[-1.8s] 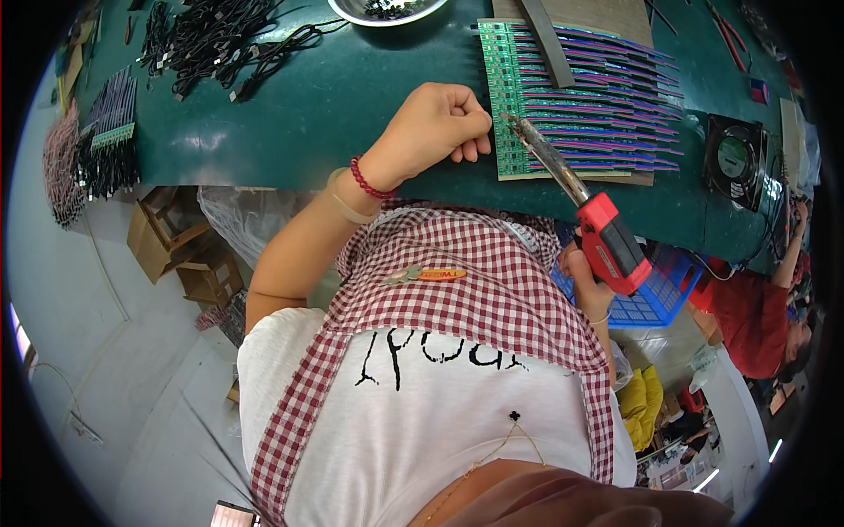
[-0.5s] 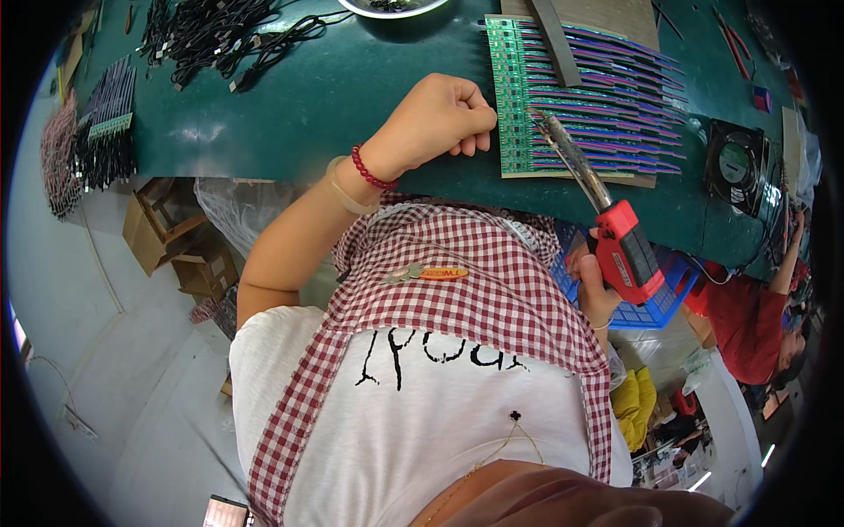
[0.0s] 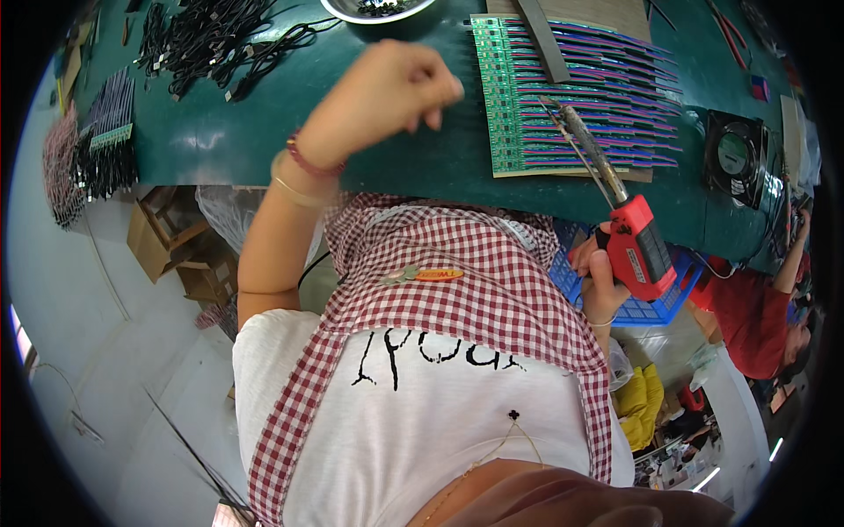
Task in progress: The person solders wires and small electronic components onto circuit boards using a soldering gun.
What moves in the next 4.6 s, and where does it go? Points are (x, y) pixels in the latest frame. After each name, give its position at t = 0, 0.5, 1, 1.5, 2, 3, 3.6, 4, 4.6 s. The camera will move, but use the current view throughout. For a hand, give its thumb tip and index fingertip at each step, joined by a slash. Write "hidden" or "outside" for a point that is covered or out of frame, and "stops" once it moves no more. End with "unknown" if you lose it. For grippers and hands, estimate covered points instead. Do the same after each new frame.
red soldering gun: (629, 220) (643, 218) (635, 204) (625, 176) (587, 159) (600, 222) stops
small black electronic component: hidden hidden hidden (534, 195) (530, 212) (490, 129) stops
left hand: (457, 78)/(447, 85) outside outside (519, 191)/(536, 164) (521, 214)/(525, 202) (486, 129)/(474, 135) stops
right hand: (595, 249)/(604, 219) (605, 248)/(614, 217) (598, 238)/(606, 206) (556, 227)/(580, 184) (535, 218)/(545, 186) (571, 259)/(580, 234) (567, 260)/(574, 242) stops

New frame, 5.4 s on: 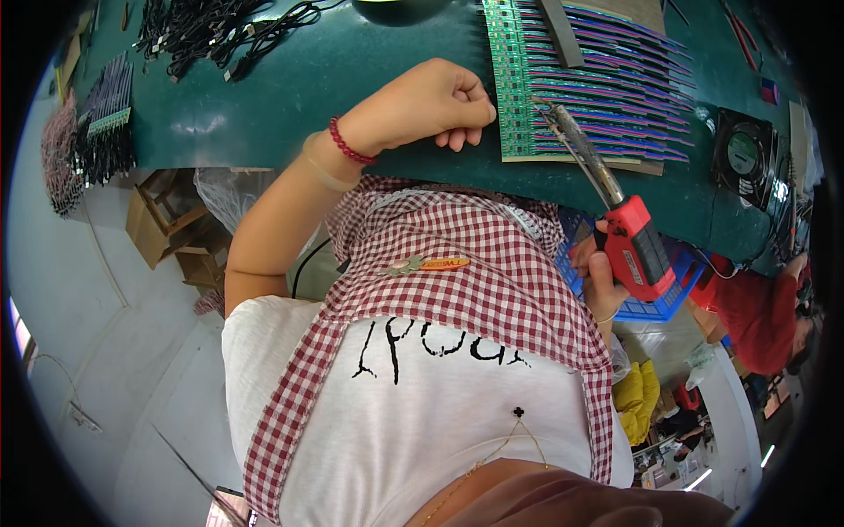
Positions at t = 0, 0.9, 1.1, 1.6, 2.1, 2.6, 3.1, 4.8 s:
red soldering gun: (626, 220) (672, 204) (653, 157) (618, 147) (599, 147) (631, 200) (605, 219) (640, 228)
small black electronic component: hidden hidden hidden (543, 198) (539, 203) (520, 158) (501, 121) hidden
left hand: (495, 113)/(481, 121) outside (535, 144)/(541, 139) (542, 197)/(534, 201) (528, 203)/(528, 196) (492, 124)/(483, 133) (492, 125)/(483, 132) (480, 110)/(467, 116)
right hand: (592, 254)/(601, 219) (625, 237)/(633, 198) (582, 210)/(609, 167) (545, 211)/(574, 162) (542, 211)/(563, 167) (599, 240)/(610, 206) (579, 258)/(589, 227) (605, 260)/(612, 226)

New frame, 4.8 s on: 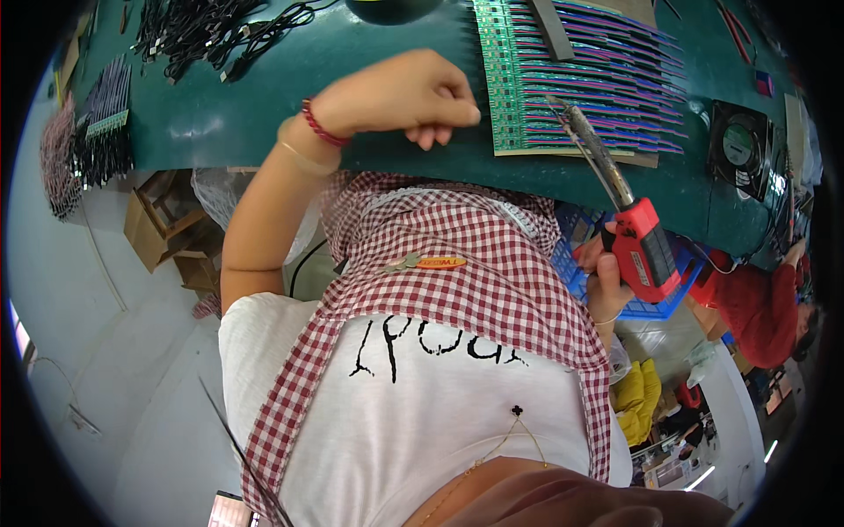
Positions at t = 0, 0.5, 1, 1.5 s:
red soldering gun: (636, 221) (653, 219) (652, 202) (648, 160)
left hand: (472, 105)/(459, 112) outside outside (528, 140)/(521, 141)
right hand: (602, 254)/(607, 220) (619, 251)/(623, 213) (621, 238)/(619, 202) (581, 207)/(604, 169)

